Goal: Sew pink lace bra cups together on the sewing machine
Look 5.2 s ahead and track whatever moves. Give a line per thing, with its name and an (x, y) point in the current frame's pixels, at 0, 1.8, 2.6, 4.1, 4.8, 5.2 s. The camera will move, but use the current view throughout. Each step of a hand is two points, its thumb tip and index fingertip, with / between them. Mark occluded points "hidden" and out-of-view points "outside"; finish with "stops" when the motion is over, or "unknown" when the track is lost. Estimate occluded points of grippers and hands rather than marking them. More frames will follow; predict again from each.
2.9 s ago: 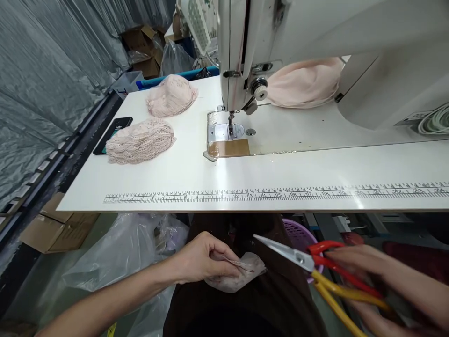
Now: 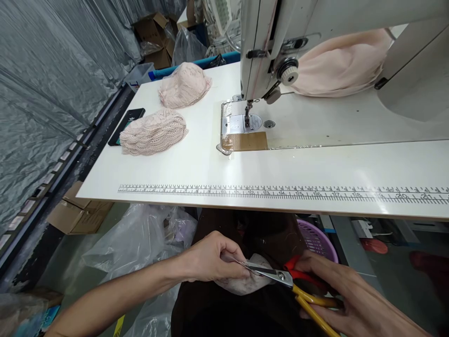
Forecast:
red and yellow handled scissors: (293, 282) (400, 140) stops
pink lace cup with mesh lining: (246, 277) (242, 265) (238, 275) (230, 270) stops
left hand: (253, 277)/(247, 278) (247, 263)/(248, 262) (243, 276)/(241, 272) (217, 268)/(225, 264) (215, 272)/(225, 265) (226, 280)/(227, 274)

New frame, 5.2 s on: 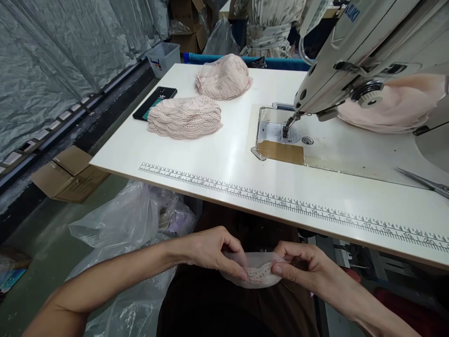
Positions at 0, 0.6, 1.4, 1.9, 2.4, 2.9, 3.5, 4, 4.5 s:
pink lace cup with mesh lining: (255, 271) (251, 273) (248, 269) (247, 267) (247, 268) (241, 269) (247, 271) (241, 267) (216, 152)
left hand: (251, 283)/(250, 278) (250, 279)/(252, 274) (235, 264)/(237, 260) (231, 264)/(234, 261) (229, 264)/(235, 261) (226, 261)/(235, 261) (244, 278)/(243, 275) (236, 276)/(237, 271) unknown
right hand: (268, 265)/(281, 276) (257, 276)/(253, 278) (265, 266)/(280, 278) (262, 266)/(278, 274) (262, 265)/(281, 271) (257, 262)/(279, 272) (251, 266)/(268, 273) (256, 271)/(266, 276) (240, 86)/(241, 112)

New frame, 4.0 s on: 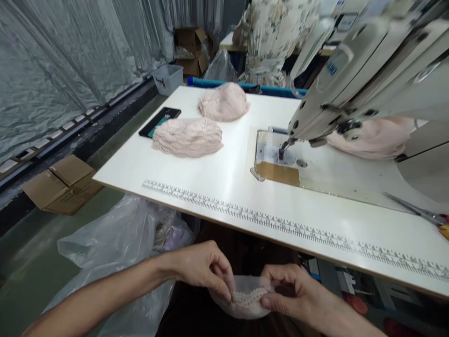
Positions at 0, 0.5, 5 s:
pink lace cup with mesh lining: (245, 298) (222, 182) hidden
right hand: (260, 303)/(271, 309) (245, 129)/(244, 147) unknown

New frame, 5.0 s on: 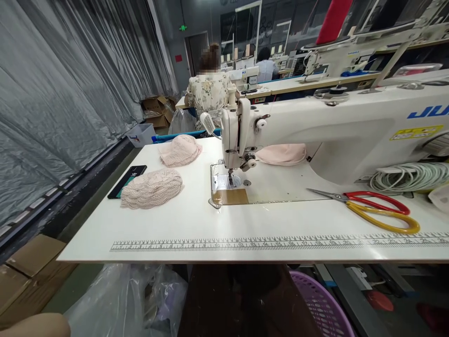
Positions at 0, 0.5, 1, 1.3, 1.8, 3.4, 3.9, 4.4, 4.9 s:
pink lace cup piece: hidden hidden hidden hidden (155, 187) (98, 193) (156, 198) (207, 203) (203, 200)
pink lace cup piece: hidden hidden hidden hidden hidden (148, 193) (197, 178) (264, 204) (270, 198)

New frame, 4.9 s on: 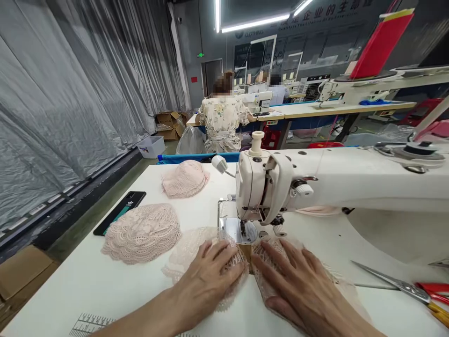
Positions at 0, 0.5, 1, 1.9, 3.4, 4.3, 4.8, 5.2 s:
pink lace cup piece: (206, 262) (207, 261) (206, 259) (208, 258) outside outside outside outside
pink lace cup piece: (302, 276) (306, 273) (308, 273) (306, 269) outside outside outside outside
left hand: (225, 275)/(247, 267) (231, 298)/(249, 264) (244, 314)/(251, 258) (242, 301)/(245, 277) outside outside outside outside
right hand: (269, 288)/(253, 256) (266, 301)/(258, 272) (270, 302)/(251, 264) (268, 295)/(261, 274) outside outside outside outside

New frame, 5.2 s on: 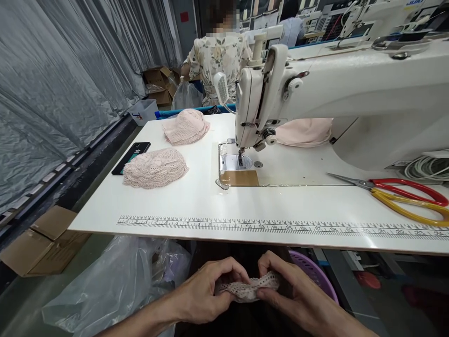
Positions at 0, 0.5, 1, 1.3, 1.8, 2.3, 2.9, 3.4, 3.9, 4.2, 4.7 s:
pink lace cup piece: (246, 288) (249, 286) (257, 290) (261, 289) (247, 297) (244, 292) (246, 289) (243, 300) (244, 300) (243, 298) (247, 303)
pink lace cup piece: (250, 287) (252, 285) (259, 288) (264, 287) (250, 296) (247, 291) (248, 288) (246, 299) (247, 299) (246, 297) (249, 302)
left hand: (225, 294)/(247, 283) (239, 291)/(253, 286) (254, 307)/(252, 305) (252, 298)/(249, 304) (232, 298)/(229, 301) (241, 309)/(243, 274) (255, 299)/(249, 296) (245, 302)/(250, 301) (251, 295)/(247, 301) (249, 296)/(242, 298) (255, 295)/(253, 302)
right hand: (261, 288)/(265, 284) (262, 288)/(268, 293) (260, 289)/(273, 298) (265, 283)/(280, 297) (253, 285)/(268, 295) (252, 283)/(271, 292) (247, 281)/(261, 286) (249, 289)/(261, 298) (249, 290)/(256, 294) (250, 289)/(258, 298) (251, 291)/(262, 302)

